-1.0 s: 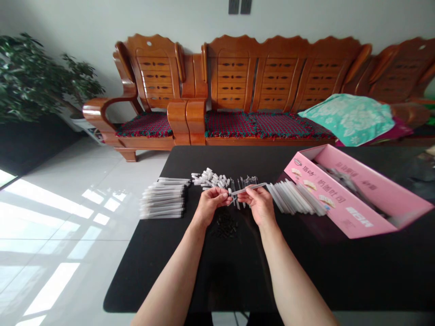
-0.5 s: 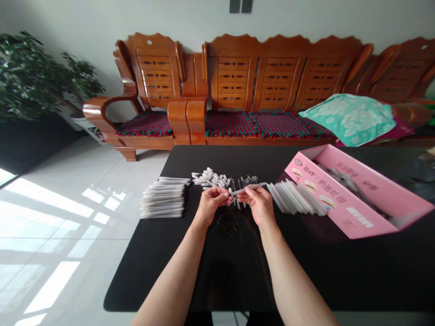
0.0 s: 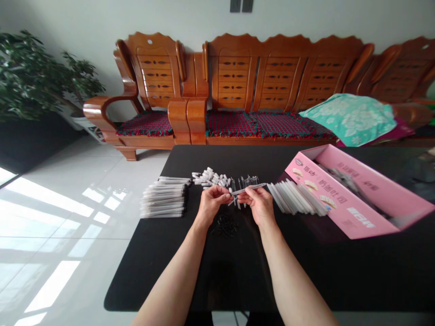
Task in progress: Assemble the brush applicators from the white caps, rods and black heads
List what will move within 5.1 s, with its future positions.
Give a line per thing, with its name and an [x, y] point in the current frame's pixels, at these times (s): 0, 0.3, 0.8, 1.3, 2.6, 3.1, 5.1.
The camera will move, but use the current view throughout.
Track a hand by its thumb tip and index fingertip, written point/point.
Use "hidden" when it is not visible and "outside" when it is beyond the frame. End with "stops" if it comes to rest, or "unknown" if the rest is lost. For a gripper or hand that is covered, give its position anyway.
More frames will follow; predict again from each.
translucent white applicator tube: [247, 188] [248, 188] [248, 188] [248, 188] [248, 189] [248, 188] [226, 189]
left hand: [233, 194]/[228, 194] [229, 189]/[229, 194] [234, 196]/[229, 193] [232, 193]/[230, 195] [233, 192]/[230, 195] [232, 193]/[230, 201] [219, 183]/[220, 181]

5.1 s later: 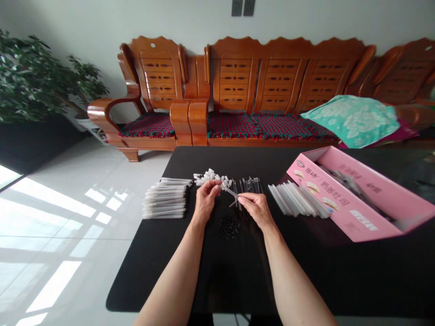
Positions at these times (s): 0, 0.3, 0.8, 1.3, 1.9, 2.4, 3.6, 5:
translucent white applicator tube: [228, 190] [227, 191] [227, 191] [227, 193] [228, 193] [162, 187] hidden hidden
thin rod: [233, 203] [233, 203] [233, 203] [233, 203] [233, 203] [233, 203] [233, 203] [239, 196]
left hand: [220, 185]/[221, 183] [219, 184]/[222, 183] [218, 185]/[223, 184] [222, 185]/[226, 186] [225, 186]/[229, 184] [146, 185]/[150, 182] [224, 193]/[227, 189] [230, 201]/[229, 203]

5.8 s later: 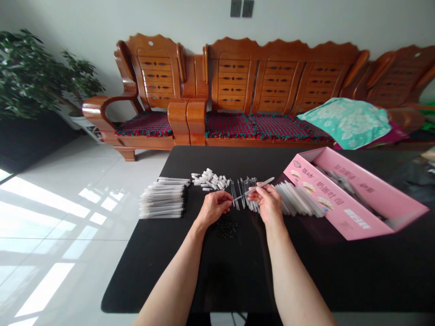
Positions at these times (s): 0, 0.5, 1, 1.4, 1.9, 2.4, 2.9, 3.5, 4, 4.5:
translucent white applicator tube: [261, 185] [264, 187] [261, 187] [254, 188] [251, 188] stops
left hand: [233, 202]/[233, 201] [225, 194]/[223, 195] [224, 213]/[227, 214] [233, 198]/[230, 197] [234, 197]/[230, 198] [234, 197]/[229, 198] [233, 195]/[230, 195] [232, 193]/[231, 198] [231, 193]/[231, 200] [232, 194]/[231, 202]
right hand: [257, 188]/[259, 185] [261, 188]/[261, 186] [260, 188]/[259, 186] [251, 190]/[252, 188] [248, 191]/[249, 189] stops

